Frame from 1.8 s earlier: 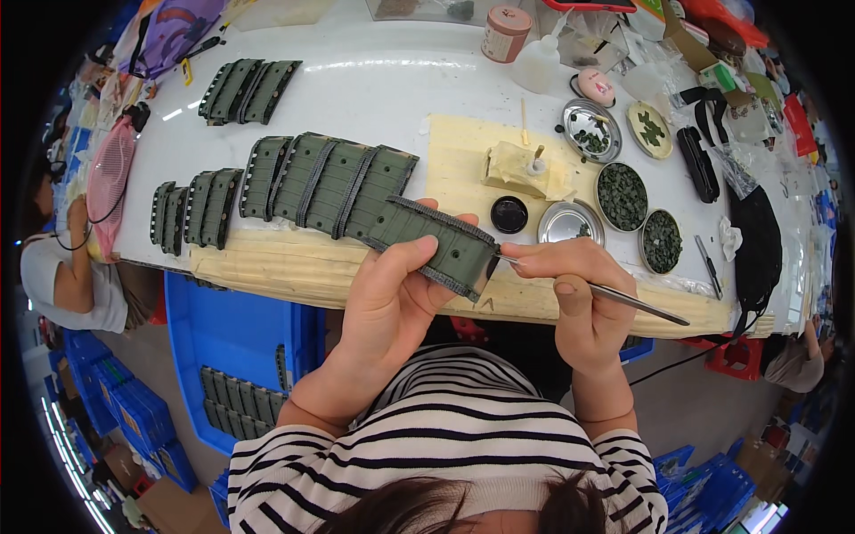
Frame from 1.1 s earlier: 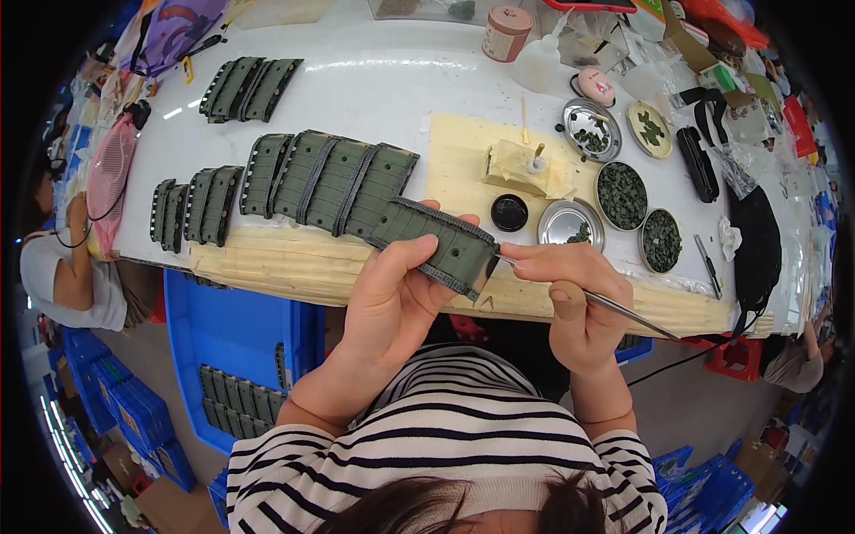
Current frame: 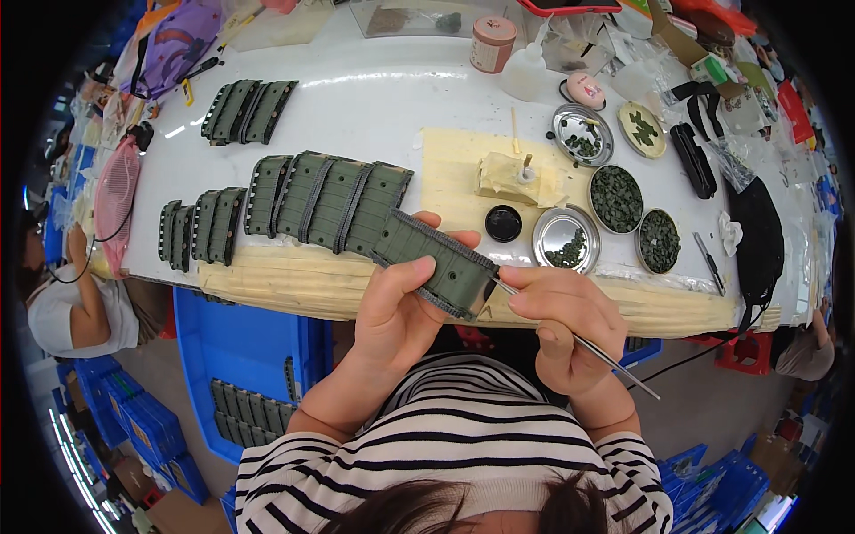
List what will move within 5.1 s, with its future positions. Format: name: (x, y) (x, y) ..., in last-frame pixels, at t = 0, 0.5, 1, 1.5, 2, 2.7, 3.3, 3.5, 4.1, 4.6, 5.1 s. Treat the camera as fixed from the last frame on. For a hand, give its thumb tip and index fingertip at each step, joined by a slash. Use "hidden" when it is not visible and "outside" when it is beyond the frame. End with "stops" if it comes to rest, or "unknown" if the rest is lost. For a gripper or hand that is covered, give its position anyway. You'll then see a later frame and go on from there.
green model tank hull with tracks: (436, 264) (437, 267) (437, 265) (436, 263) (437, 266) (447, 265) (439, 243) (441, 245) (449, 257) stops
long metal tweezers: (577, 338) (575, 348) (575, 346) (569, 347) (566, 353) (581, 348) (580, 387) (573, 383) (547, 368) (544, 367) (537, 364)
left hand: (419, 261)/(432, 215) (420, 265)/(432, 216) (420, 262)/(436, 216) (419, 261)/(434, 214) (417, 265)/(432, 215) (418, 247)/(448, 205) (361, 209)/(466, 211) (365, 210)/(465, 216) (359, 225)/(429, 217) (355, 231)/(423, 214) (371, 223)/(426, 216)
right hand: (519, 316)/(518, 296) (517, 325)/(519, 303) (518, 334)/(522, 305) (509, 347)/(518, 303) (515, 332)/(517, 306) (530, 352)/(535, 316) (515, 404)/(524, 343) (512, 409)/(520, 343) (485, 371)/(504, 318) (481, 363)/(500, 312) (479, 351)/(500, 307)

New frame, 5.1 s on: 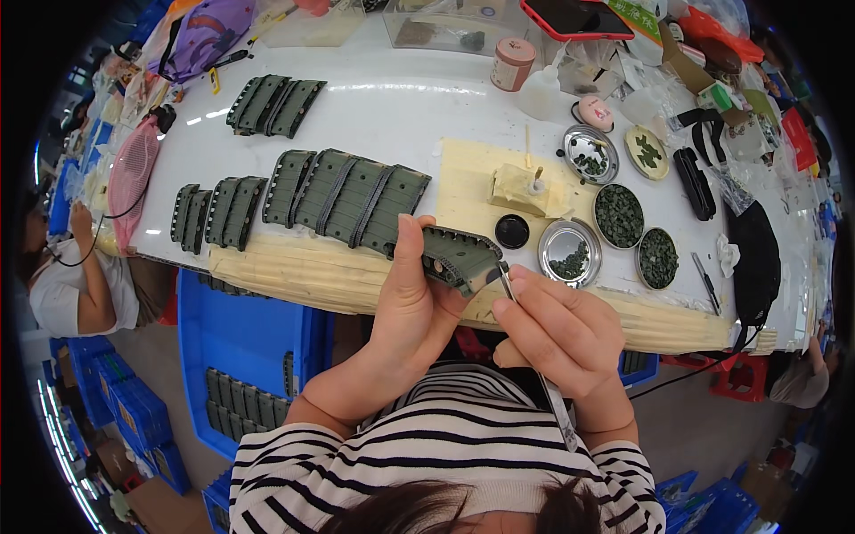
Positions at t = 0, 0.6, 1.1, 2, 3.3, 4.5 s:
green model tank hull with tracks: (458, 259) (461, 236) (463, 247) (469, 266) (487, 287) (497, 296)
long metal tweezers: (540, 358) (597, 345) (619, 281) (606, 269) (616, 283) (549, 367)
left hand: (391, 218)/(442, 217) (417, 191)/(480, 191) (457, 237)/(469, 209) (456, 245)/(475, 246) (479, 259)/(496, 283) (484, 262)/(497, 288)
right hand: (485, 344)/(507, 301) (553, 353)/(561, 297) (589, 268)/(588, 263) (575, 254)/(577, 253) (587, 271)/(567, 270) (507, 341)/(515, 307)

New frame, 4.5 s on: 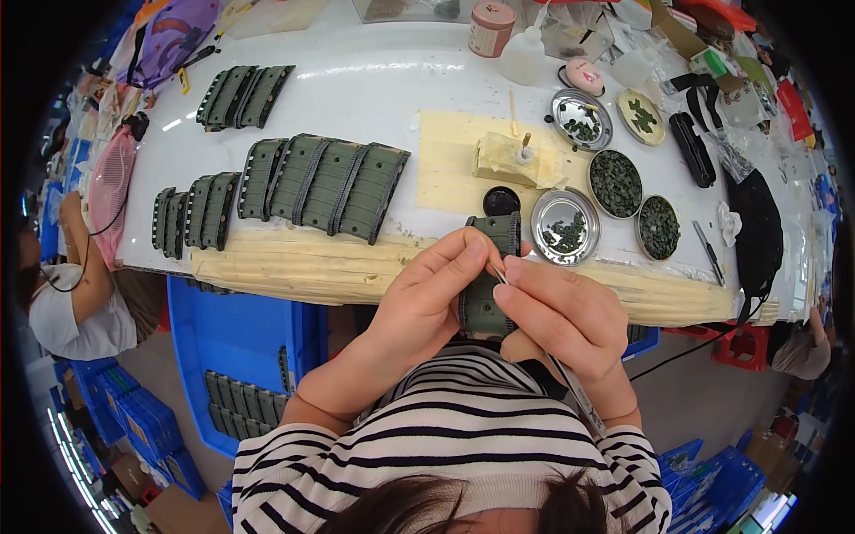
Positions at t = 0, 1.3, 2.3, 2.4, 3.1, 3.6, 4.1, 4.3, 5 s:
green model tank hull with tracks: (489, 276) (488, 270) (419, 229) (418, 230) (430, 219) (427, 220) (426, 219) (427, 218) (434, 218)
long metal tweezers: (550, 352) (570, 337) (570, 223) (567, 223) (558, 320) (556, 315) (554, 314) (548, 321) (544, 338)
left hand: (472, 240)/(489, 268) (477, 245)/(492, 272) (424, 235)/(412, 172) (422, 237)/(408, 174) (416, 212)/(421, 163) (418, 216)/(417, 166) (419, 216)/(415, 166) (420, 215)/(417, 164) (423, 217)/(422, 160)
right hand: (503, 325)/(509, 289) (513, 333)/(515, 285) (530, 209)/(529, 206) (528, 210)/(527, 206) (504, 310)/(493, 289) (507, 295)/(491, 278) (497, 297)/(487, 277) (490, 307)/(484, 280) (482, 324)/(483, 289)

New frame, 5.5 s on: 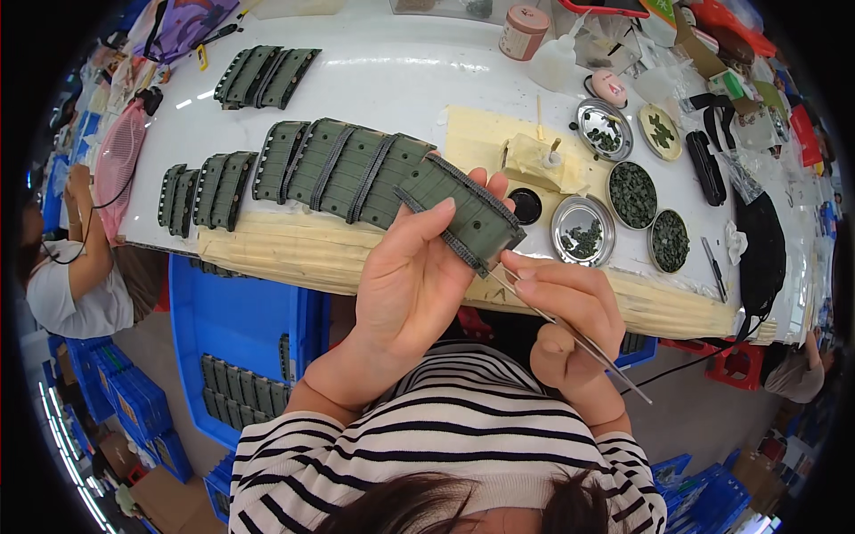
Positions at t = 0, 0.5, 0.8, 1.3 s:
green model tank hull with tracks: (458, 214) (437, 149) (457, 152) (470, 159)
long metal tweezers: (572, 334) (633, 330) (623, 342) (617, 346)
left hand: (441, 205)/(456, 155) (352, 132)/(449, 130) (377, 128)/(470, 129) (392, 132)/(482, 135)
right hand: (525, 335)/(526, 285) (648, 363)/(599, 289) (618, 357)/(582, 297) (601, 369)/(575, 295)

